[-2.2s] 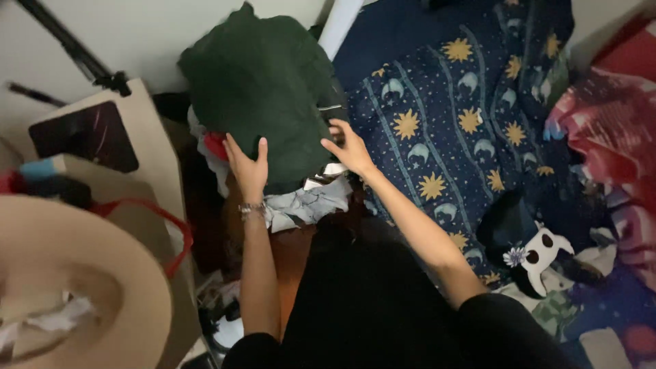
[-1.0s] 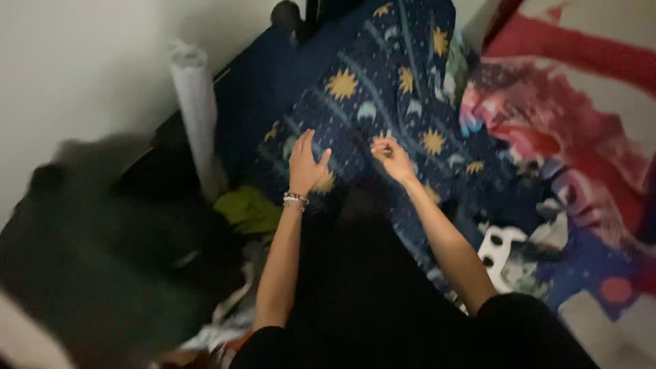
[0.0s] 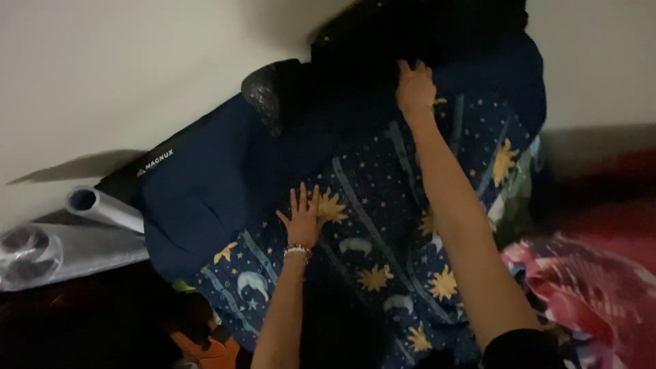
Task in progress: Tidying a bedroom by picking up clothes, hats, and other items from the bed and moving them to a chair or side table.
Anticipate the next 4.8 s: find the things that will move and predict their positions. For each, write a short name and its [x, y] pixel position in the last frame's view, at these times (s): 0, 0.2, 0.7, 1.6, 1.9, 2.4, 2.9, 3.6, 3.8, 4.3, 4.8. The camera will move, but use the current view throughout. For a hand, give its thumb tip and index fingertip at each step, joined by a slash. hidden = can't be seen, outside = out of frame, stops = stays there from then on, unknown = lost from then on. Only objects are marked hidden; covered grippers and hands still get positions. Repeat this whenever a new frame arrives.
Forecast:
black furry hat: [420, 41] [415, 31] [409, 62] outside outside outside outside outside outside outside outside
left hand: [314, 217]/[316, 186] [318, 218]/[313, 187] [319, 219]/[311, 189] outside/[237, 343] outside outside outside outside outside outside outside
right hand: [401, 80]/[399, 58] [398, 59]/[414, 41] [429, 84]/[438, 82] outside outside outside outside outside outside outside outside

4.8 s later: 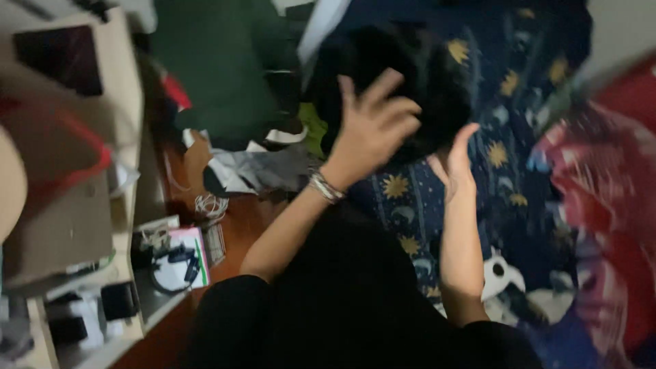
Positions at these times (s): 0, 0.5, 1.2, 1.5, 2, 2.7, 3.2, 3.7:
black furry hat: [390, 92] [318, 115] outside outside outside outside outside outside
left hand: [405, 130]/[409, 125] [261, 148]/[256, 127] unknown
right hand: [466, 123]/[441, 105] [376, 83]/[352, 80] outside outside outside outside outside outside

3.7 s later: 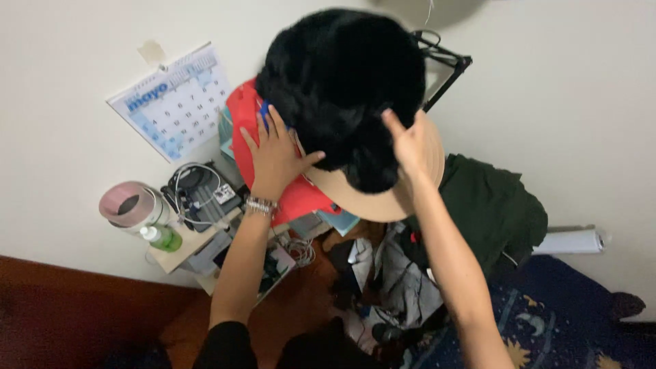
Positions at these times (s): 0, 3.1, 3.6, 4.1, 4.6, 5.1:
black furry hat: [343, 92] [508, 234] stops
right hand: [385, 114]/[403, 100] [289, 185]/[314, 151] [306, 197]/[327, 164] [366, 246]/[374, 229] outside/[454, 368] outside

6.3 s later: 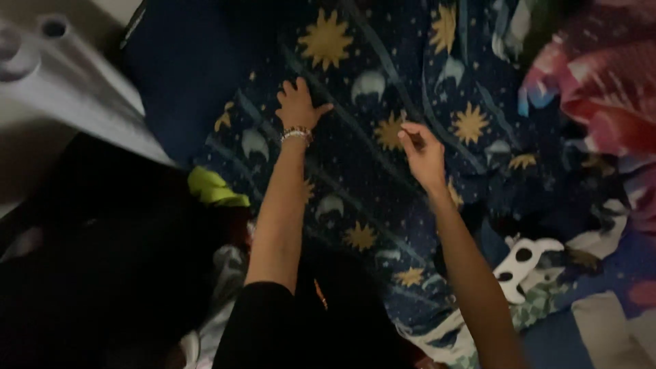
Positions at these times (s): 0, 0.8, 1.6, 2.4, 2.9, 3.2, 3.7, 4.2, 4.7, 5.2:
dark gray garment: hidden hidden outside [358, 91] [366, 153] [358, 152] [361, 235] outside outside outside
green cap with orange patch: hidden outside outside [393, 131] [414, 205] [427, 213] stops
left hand: [330, 105]/[300, 82] [317, 111]/[299, 88] [314, 110]/[298, 98] [324, 131]/[308, 121] [346, 194]/[341, 185] [344, 200]/[346, 194] [318, 292]/[322, 268] outside outside [5, 293]/outside
right hand: [402, 132]/[403, 126] outside outside [385, 185]/[386, 170] [416, 231]/[415, 224] [419, 236]/[443, 229] [370, 260]/[374, 254] outside [33, 360]/[28, 336] [54, 336]/[16, 319]

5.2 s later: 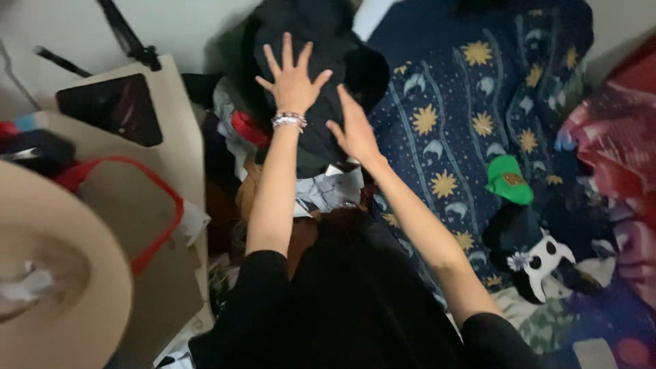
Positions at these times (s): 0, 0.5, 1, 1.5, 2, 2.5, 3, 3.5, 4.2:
dark gray garment: [305, 72] [381, 147] stops
green cap with orange patch: [508, 180] [508, 180] [508, 180] [575, 204] [584, 196] [571, 144] [389, 74] [383, 105] [448, 85]
wheeled chair piled with clothes: [302, 149] [302, 149] [302, 149] [302, 149] [302, 149] [302, 149] [302, 149] [302, 149] [374, 144]
left hand: [331, 75]/[313, 43] [343, 75]/[321, 46] [479, 180]/[472, 156] [515, 228]/[505, 215] [522, 222]/[515, 206] [530, 170]/[560, 151] [363, 105]/[386, 68] [382, 144]/[377, 107] [431, 197]/[402, 202]
right hand: [330, 121]/[347, 84] [380, 174]/[397, 150] [478, 247]/[485, 246] [529, 226]/[530, 225] [564, 213]/[562, 212] [571, 181]/[573, 175] [468, 120]/[468, 102] [448, 104]/[447, 83] [442, 75]/[415, 88]

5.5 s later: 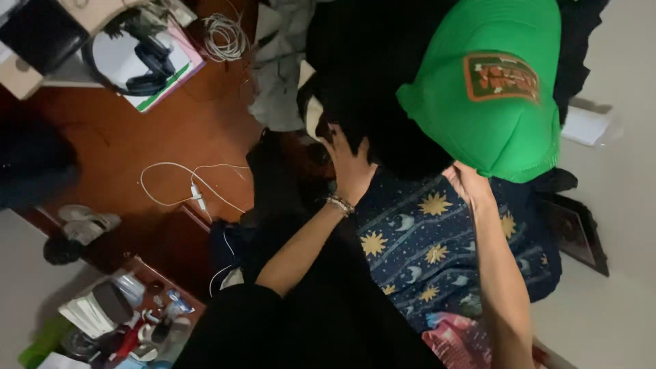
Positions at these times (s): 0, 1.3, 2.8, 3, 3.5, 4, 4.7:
white garment with colorful print: [294, 142] [294, 142] [350, 138] [350, 140] [340, 165] [430, 117] outside
wheeled chair piled with clothes: [359, 87] [286, 30] stops
left hand: [376, 155]/[364, 129] [319, 88]/[289, 57] [349, 141]/[353, 131] [354, 145]/[356, 139] [359, 172]/[361, 174] [402, 122]/[407, 77] outside
right hand: [454, 154]/[451, 155] [382, 99]/[403, 81] [350, 165]/[355, 161] [349, 165]/[355, 161] [333, 181]/[338, 176] [413, 138]/[434, 126] [410, 17]/outside

